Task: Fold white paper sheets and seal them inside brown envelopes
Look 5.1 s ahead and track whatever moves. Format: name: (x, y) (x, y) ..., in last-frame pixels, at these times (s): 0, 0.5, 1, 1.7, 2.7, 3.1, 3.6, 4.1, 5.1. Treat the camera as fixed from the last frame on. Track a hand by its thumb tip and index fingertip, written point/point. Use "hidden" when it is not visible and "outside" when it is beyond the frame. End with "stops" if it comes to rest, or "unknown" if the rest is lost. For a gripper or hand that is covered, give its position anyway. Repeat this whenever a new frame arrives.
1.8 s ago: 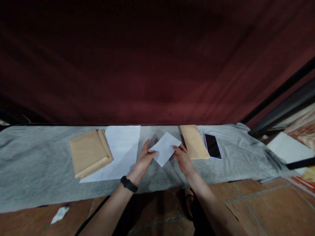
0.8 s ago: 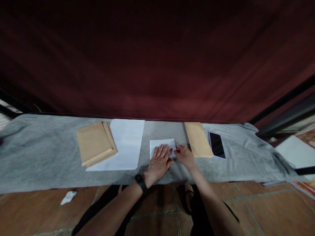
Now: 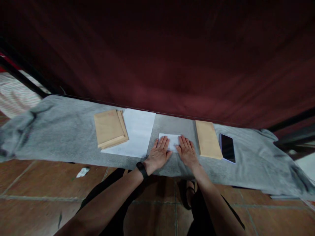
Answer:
folded white paper: (171, 143) (170, 143) (170, 143) (172, 138) (176, 144) (175, 146) (175, 146) (176, 146) (185, 142)
brown envelope: (108, 127) (108, 127) (108, 127) (108, 127) (108, 127) (108, 127) (101, 124) (93, 120) (160, 142)
left hand: (172, 153)/(171, 142) (168, 150)/(163, 138) unknown
right hand: (178, 147)/(180, 138) (177, 148)/(180, 138) (177, 147)/(180, 138) (172, 148)/(174, 137) (186, 144)/(187, 143) (188, 147)/(188, 146) (188, 148)/(188, 145) (188, 148)/(189, 144) (175, 148)/(174, 142)

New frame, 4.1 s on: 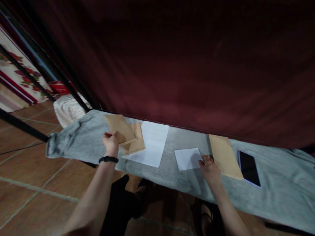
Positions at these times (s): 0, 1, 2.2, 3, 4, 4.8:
folded white paper: (188, 159) (196, 152) stops
brown envelope: (121, 129) (173, 153) stops
left hand: (122, 128)/(117, 130) (185, 171)/(191, 153) (183, 169)/(195, 152) (182, 170)/(191, 151) (183, 169)/(192, 150) (184, 166)/(191, 147)
right hand: (201, 162)/(202, 158) (188, 160)/(187, 154) (189, 158)/(188, 154) (192, 157)/(190, 156) (191, 157)/(192, 154) (197, 155)/(194, 153)

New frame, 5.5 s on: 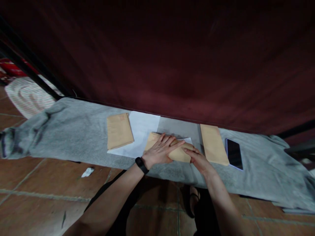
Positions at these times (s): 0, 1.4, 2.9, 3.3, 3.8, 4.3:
folded white paper: (188, 141) (177, 150) (180, 150) (180, 152) (195, 137) (191, 140)
brown envelope: (169, 147) (156, 140) (159, 139) (159, 140) (159, 138) (159, 136)
left hand: (173, 159)/(183, 141) (162, 153)/(167, 131) (164, 152)/(170, 131) (162, 153)/(169, 132) (163, 152)/(169, 130) (162, 149)/(168, 127)
right hand: (184, 149)/(181, 146) (178, 154)/(181, 143) (184, 149)/(191, 140) (188, 148)/(190, 146) (208, 138)/(207, 140) (200, 140)/(200, 142)

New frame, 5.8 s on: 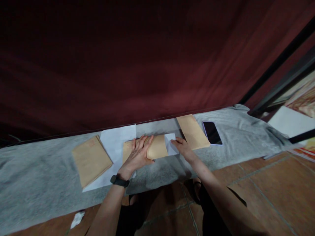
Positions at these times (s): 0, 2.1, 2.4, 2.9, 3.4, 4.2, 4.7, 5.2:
brown envelope: (146, 149) (156, 137) (155, 137) (156, 139) (155, 141) (155, 145) (157, 142) (157, 142)
left hand: (153, 160)/(152, 137) (162, 151)/(158, 145) (161, 151)/(156, 143) (155, 152)/(148, 142) (151, 154)/(147, 143) (161, 133)/(162, 126) (164, 149)/(165, 140) (165, 164)/(168, 154)

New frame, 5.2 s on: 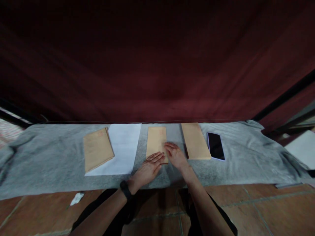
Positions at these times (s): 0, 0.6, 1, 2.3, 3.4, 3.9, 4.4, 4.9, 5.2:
left hand: (161, 167)/(166, 158) (158, 169)/(164, 160) (156, 170)/(163, 162) (152, 167)/(158, 164) (153, 172)/(157, 163) (153, 173)/(154, 162) (155, 173)/(159, 160) (155, 173)/(155, 161) (152, 173)/(154, 161)
right hand: (166, 151)/(161, 149) (158, 151)/(156, 143) (159, 142)/(159, 134) (162, 152)/(154, 156) (159, 175)/(156, 163) (165, 170)/(163, 161) (160, 172)/(159, 161) (162, 172)/(161, 160) (158, 174)/(157, 162)

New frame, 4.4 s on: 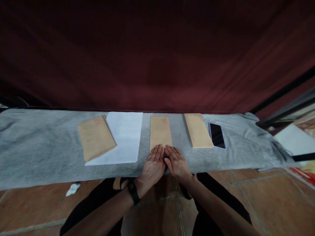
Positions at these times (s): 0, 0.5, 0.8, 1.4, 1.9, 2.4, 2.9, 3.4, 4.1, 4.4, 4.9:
left hand: (161, 161)/(165, 149) (161, 161)/(160, 150) (158, 161)/(159, 150) (153, 152)/(153, 140) (160, 145)/(157, 136) (167, 146)/(166, 146) (161, 150)/(156, 148) (155, 151)/(154, 143) (169, 137)/(173, 131) (170, 130)/(173, 124) (174, 154)/(176, 145)
right hand: (166, 160)/(164, 150) (169, 159)/(166, 148) (165, 162)/(163, 151) (166, 156)/(165, 149) (168, 150)/(166, 142) (165, 145)/(163, 150) (172, 146)/(174, 145) (170, 151)/(167, 143) (169, 157)/(165, 148) (174, 151)/(166, 149) (179, 144)/(173, 146)

